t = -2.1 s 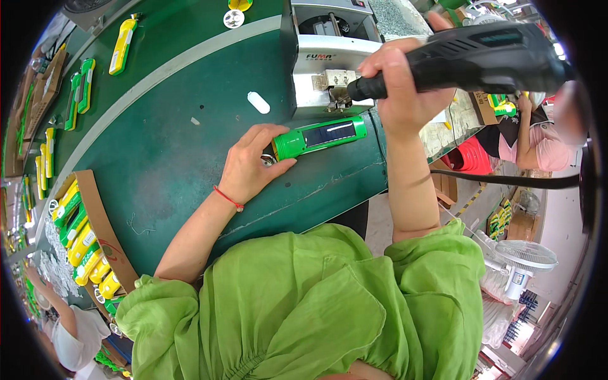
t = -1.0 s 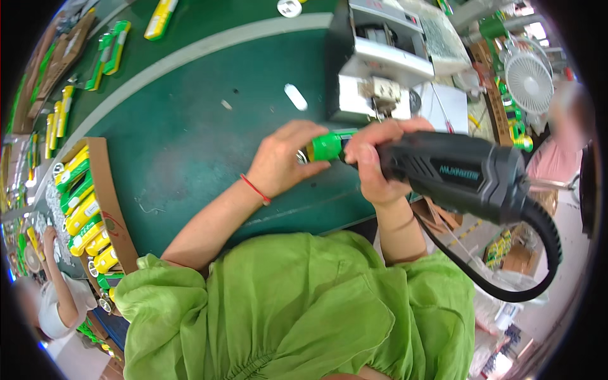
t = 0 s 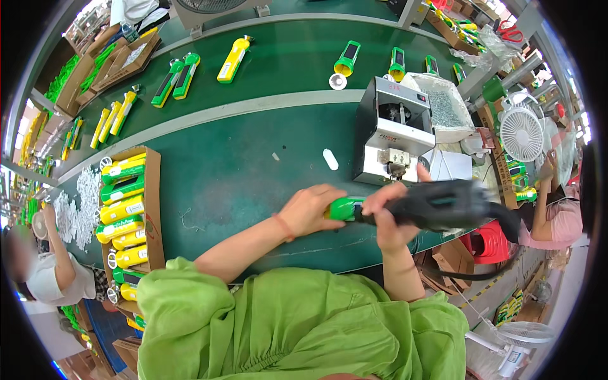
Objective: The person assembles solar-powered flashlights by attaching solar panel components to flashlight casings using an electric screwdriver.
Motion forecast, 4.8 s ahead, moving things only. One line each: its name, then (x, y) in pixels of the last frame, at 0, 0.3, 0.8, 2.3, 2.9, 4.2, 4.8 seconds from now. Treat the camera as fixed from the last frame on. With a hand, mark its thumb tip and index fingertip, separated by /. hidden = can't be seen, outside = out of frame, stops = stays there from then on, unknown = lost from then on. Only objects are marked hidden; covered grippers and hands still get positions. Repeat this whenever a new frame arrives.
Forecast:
black electric screwdriver: (429, 206) (474, 184) (486, 201) (430, 147) (419, 160) (453, 190) (441, 202)
green and yellow solar flashlight: (355, 209) (263, 105) (308, 70) stops
green and yellow solar flashlight: (233, 60) (233, 60) (242, 56) (328, 201) (332, 199) (340, 193) (341, 195)
left hand: (337, 223)/(342, 194) (253, 133)/(240, 112) (246, 74)/(231, 61) (353, 220)/(351, 194) (343, 220)/(343, 191) (348, 210)/(350, 184) (326, 213)/(335, 181)
right hand: (372, 207)/(415, 166) (438, 183)/(472, 149) (460, 195)/(487, 161) (384, 160)/(407, 134) (368, 170)/(394, 143) (405, 184)/(435, 158) (389, 191)/(417, 168)

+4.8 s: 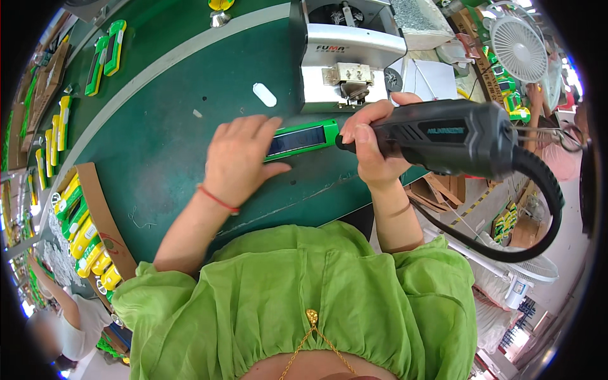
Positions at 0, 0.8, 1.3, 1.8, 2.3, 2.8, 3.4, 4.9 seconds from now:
black electric screwdriver: (435, 135) (490, 99) (448, 50) (406, 50) (404, 75) (480, 69) (446, 125) (397, 144)
green and yellow solar flashlight: (288, 142) (312, 135) (327, 134) (321, 137) (315, 138) (317, 135) (311, 135) (307, 137)
left hand: (280, 164)/(279, 122) (279, 160)/(278, 123) (303, 159)/(298, 123) (310, 161)/(302, 126) (309, 162)/(301, 123) (288, 161)/(282, 127) (296, 157)/(292, 122) (299, 160)/(295, 124)
right hand: (354, 124)/(391, 86) (430, 74)/(465, 34) (372, 55)/(378, 44) (328, 73)/(358, 32) (317, 88)/(354, 47) (410, 52)/(446, 17) (352, 118)/(402, 54) (302, 147)/(338, 77)

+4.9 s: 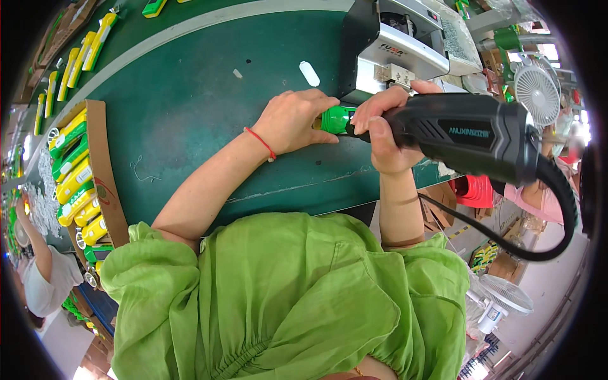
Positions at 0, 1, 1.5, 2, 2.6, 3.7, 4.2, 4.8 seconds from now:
black electric screwdriver: (448, 133) (518, 163) (501, 146) (520, 149) (504, 78) (442, 82) (439, 87) (437, 87)
green and yellow solar flashlight: (346, 120) (254, 117) outside stops
green and yellow solar flashlight: outside outside outside outside (312, 123) (318, 123) (316, 118) (314, 126)
left hand: (332, 140)/(337, 106) (235, 138)/(232, 104) outside (202, 5)/outside (326, 148)/(333, 111) (342, 148)/(341, 118) stops
right hand: (367, 118)/(413, 70) (466, 147)/(512, 96) (466, 127)/(502, 104) (479, 118)/(513, 98) (444, 56)/(472, 31) (376, 82)/(408, 59) (371, 83)/(387, 82) (373, 85)/(410, 63)

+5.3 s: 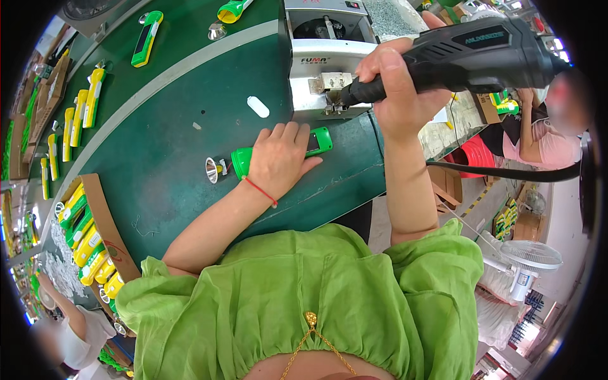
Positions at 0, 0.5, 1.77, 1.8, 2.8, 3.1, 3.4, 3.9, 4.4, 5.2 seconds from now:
black electric screwdriver: (461, 60) (445, 87) (410, 136) (411, 134) (449, 71) (426, 34) (410, 52) (405, 61) (391, 71) (377, 69)
green and yellow solar flashlight: (282, 152) (283, 150) (284, 150) (284, 150) (310, 142) (320, 138) (324, 139) (317, 142) stops
left hand: (315, 160)/(306, 129) (288, 163)/(283, 134) (289, 166)/(283, 137) (290, 167)/(284, 138) (279, 172)/(279, 138) (295, 170)/(292, 134) (305, 168)/(301, 132) stops
right hand: (383, 55)/(400, 38) (374, 90)/(399, 43) (340, 130)/(365, 95) (341, 131)/(364, 95) (389, 61)/(422, 21) (359, 53)/(374, 10) (342, 70)/(362, 26) (333, 78)/(357, 32) (315, 89)/(337, 54) (305, 91)/(328, 60)

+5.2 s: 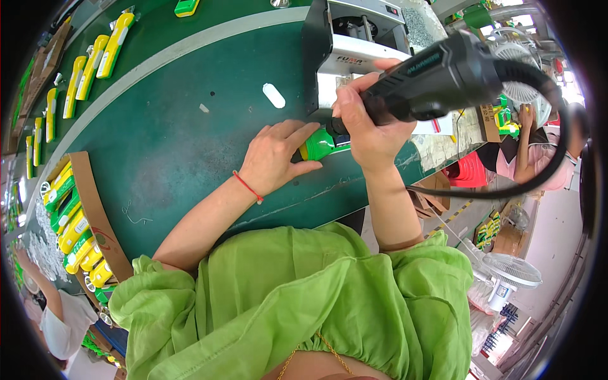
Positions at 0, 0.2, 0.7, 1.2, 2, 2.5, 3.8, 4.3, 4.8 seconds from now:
black electric screwdriver: (420, 85) (425, 92) (484, 92) (451, 157) (413, 181) (487, 183) (506, 118) (455, 59) (433, 87)
green and yellow solar flashlight: (333, 142) (333, 143) (335, 137) (323, 139) (321, 146) (247, 156) hidden hidden hidden
green and yellow solar flashlight: (187, 7) (187, 7) (187, 7) (187, 7) (187, 7) (187, 7) (272, 145) (281, 163) (276, 165)
left hand: (316, 165)/(316, 126) (315, 165)/(316, 128) (299, 159)/(302, 129) (301, 159)/(305, 129) (304, 166)/(307, 131) (224, 185)/(215, 147) (260, 162)/(268, 119) (315, 169)/(312, 139) (315, 168)/(309, 137)
right hand: (340, 92)/(371, 64) (360, 95)/(397, 61) (430, 73)/(458, 41) (376, 138)/(420, 88) (337, 158)/(369, 132) (433, 168)/(468, 110) (478, 97)/(498, 58) (405, 57)/(420, 16) (355, 96)/(383, 58)

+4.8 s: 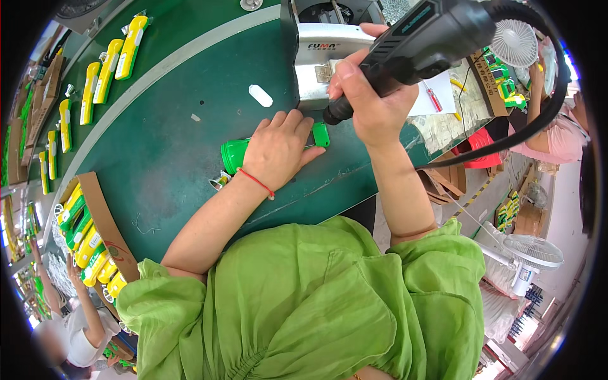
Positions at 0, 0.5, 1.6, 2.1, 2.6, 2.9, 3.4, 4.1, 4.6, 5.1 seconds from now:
black electric screwdriver: (413, 49) (385, 58) (438, 56) (426, 141) (408, 135) (397, 134) (449, 47) (448, 56) (399, 59) (372, 68)
green and yellow solar flashlight: (275, 146) (266, 143) (266, 160) (265, 167) (247, 161) (229, 150) (235, 166) (266, 166) (257, 176) (243, 176)
left hand: (319, 152)/(309, 123) (319, 152)/(305, 128) (314, 150)/(302, 124) (315, 151)/(303, 127) (307, 157)/(294, 134) (284, 171)/(280, 128) (247, 176)/(241, 143) (279, 172)/(271, 138) (279, 173)/(271, 138) (276, 175)/(268, 142)
right hand: (339, 70)/(361, 33) (320, 78)/(350, 49) (369, 68)/(386, 21) (342, 132)/(375, 98) (319, 139)/(345, 93) (314, 128)/(347, 88) (366, 47)/outside (345, 51)/outside (291, 89)/(324, 12) (263, 101)/(295, 21)

